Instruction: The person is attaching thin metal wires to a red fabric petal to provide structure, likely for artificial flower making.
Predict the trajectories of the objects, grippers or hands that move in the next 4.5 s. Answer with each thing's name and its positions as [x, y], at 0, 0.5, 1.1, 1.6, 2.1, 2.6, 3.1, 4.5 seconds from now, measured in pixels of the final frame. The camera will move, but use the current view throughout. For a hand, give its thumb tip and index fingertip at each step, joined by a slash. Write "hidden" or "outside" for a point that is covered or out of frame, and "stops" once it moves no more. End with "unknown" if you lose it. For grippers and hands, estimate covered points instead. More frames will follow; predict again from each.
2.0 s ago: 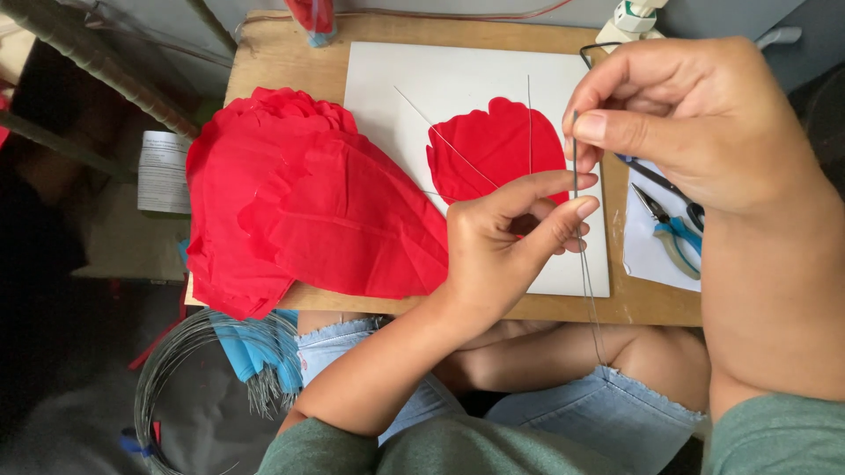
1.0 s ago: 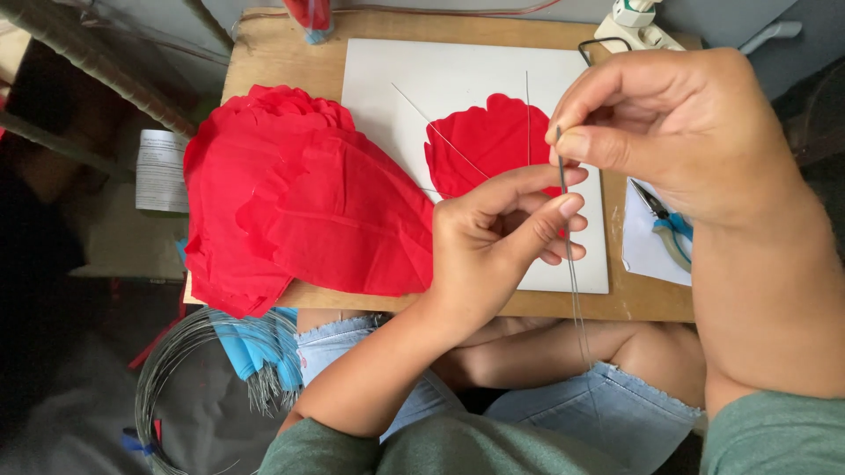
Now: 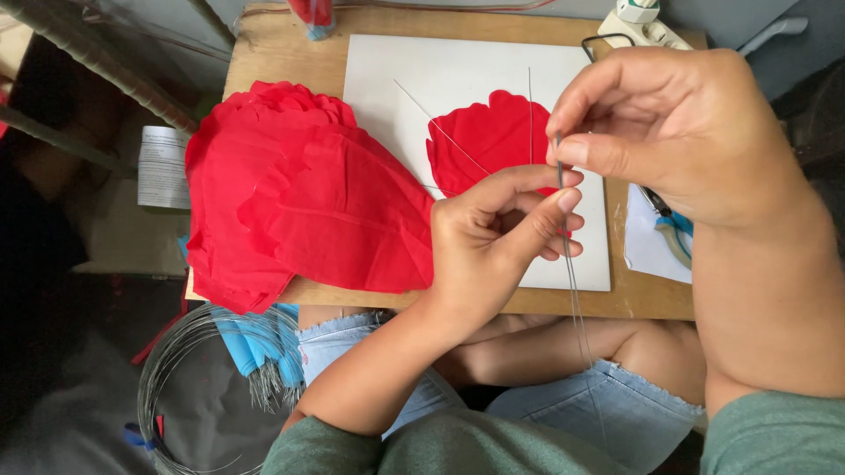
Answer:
bundle of thin metal wires: [572, 274] [579, 278] [563, 260] [570, 265] [557, 276] [557, 254] [587, 276] [615, 289]
left hand: [569, 203]/[569, 179] [572, 209]/[579, 190] [548, 179]/[551, 167] [554, 180]/[555, 174] [568, 207]/[573, 192] [540, 174]/[542, 162] [579, 196]/[581, 184] [606, 217]/[605, 194]
right hand: [554, 153]/[558, 129] [572, 157]/[563, 140] [567, 232]/[570, 214] [561, 248]/[560, 246] [557, 260]/[552, 242] [564, 282]/[557, 257] [620, 155]/[619, 162] [595, 155]/[598, 163]

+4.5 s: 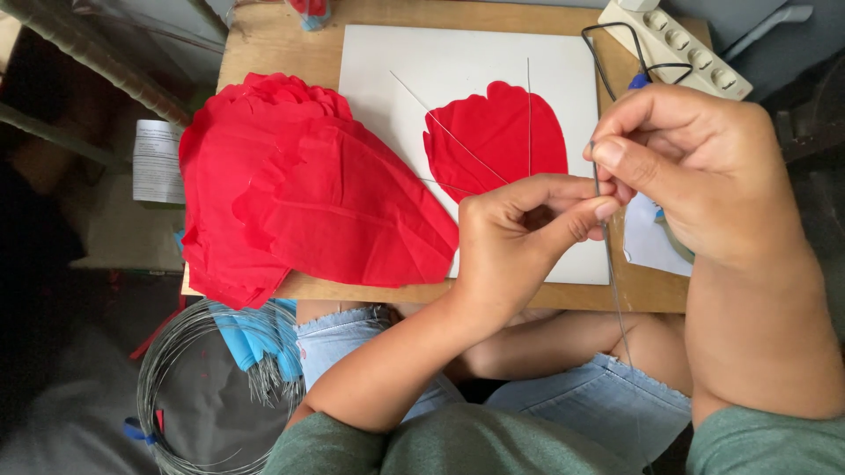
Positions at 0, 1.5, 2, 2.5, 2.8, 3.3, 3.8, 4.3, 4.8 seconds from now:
bundle of thin metal wires: [614, 284] [586, 256] [580, 251] [562, 226] [558, 202] [554, 188] [511, 176] [509, 171] [529, 200]
left hand: [606, 211]/[604, 186] [572, 176]/[571, 160] [568, 162]/[569, 153] [539, 206]/[546, 199] [561, 245]/[563, 240] [563, 231]/[566, 229] [525, 185]/[522, 181] [522, 181]/[519, 176] [521, 207]/[523, 184]
right hand: [595, 146]/[598, 155] [587, 237]/[590, 223] [571, 232]/[574, 235] [558, 206]/[560, 201] [551, 185]/[558, 181] [546, 173]/[549, 164] [540, 239]/[537, 218] [530, 232]/[524, 223] [525, 229]/[526, 223]

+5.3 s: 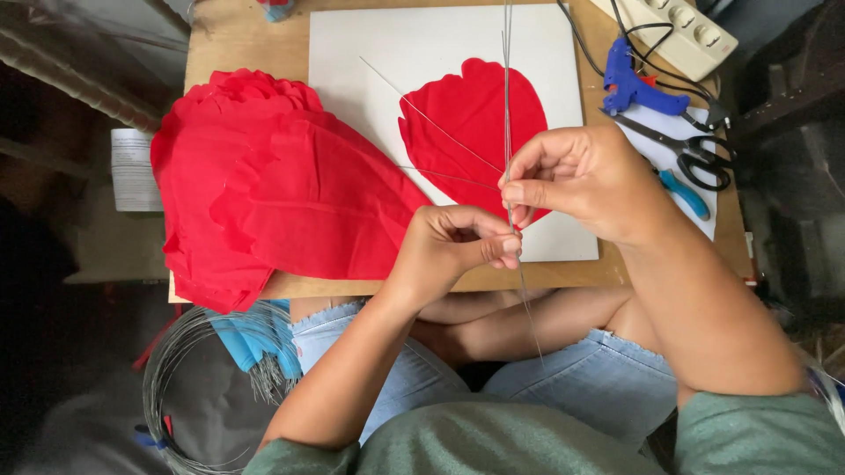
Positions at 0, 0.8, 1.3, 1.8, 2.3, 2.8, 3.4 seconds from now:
bundle of thin metal wires: [508, 178] [482, 180] [477, 179] [451, 195] [399, 268] [460, 309] [489, 321]
left hand: [518, 246]/[517, 237] [509, 213]/[500, 213] [497, 208]/[491, 206] [465, 238]/[456, 237] [503, 334]/[497, 329] [522, 339]/[535, 336] [521, 338]/[536, 330]
right hand: [503, 197]/[505, 184] [514, 264]/[513, 263] [510, 263]/[506, 270] [504, 279]/[502, 279] [515, 334]/[518, 340] [555, 328]/[560, 340] [546, 323]/[556, 333]

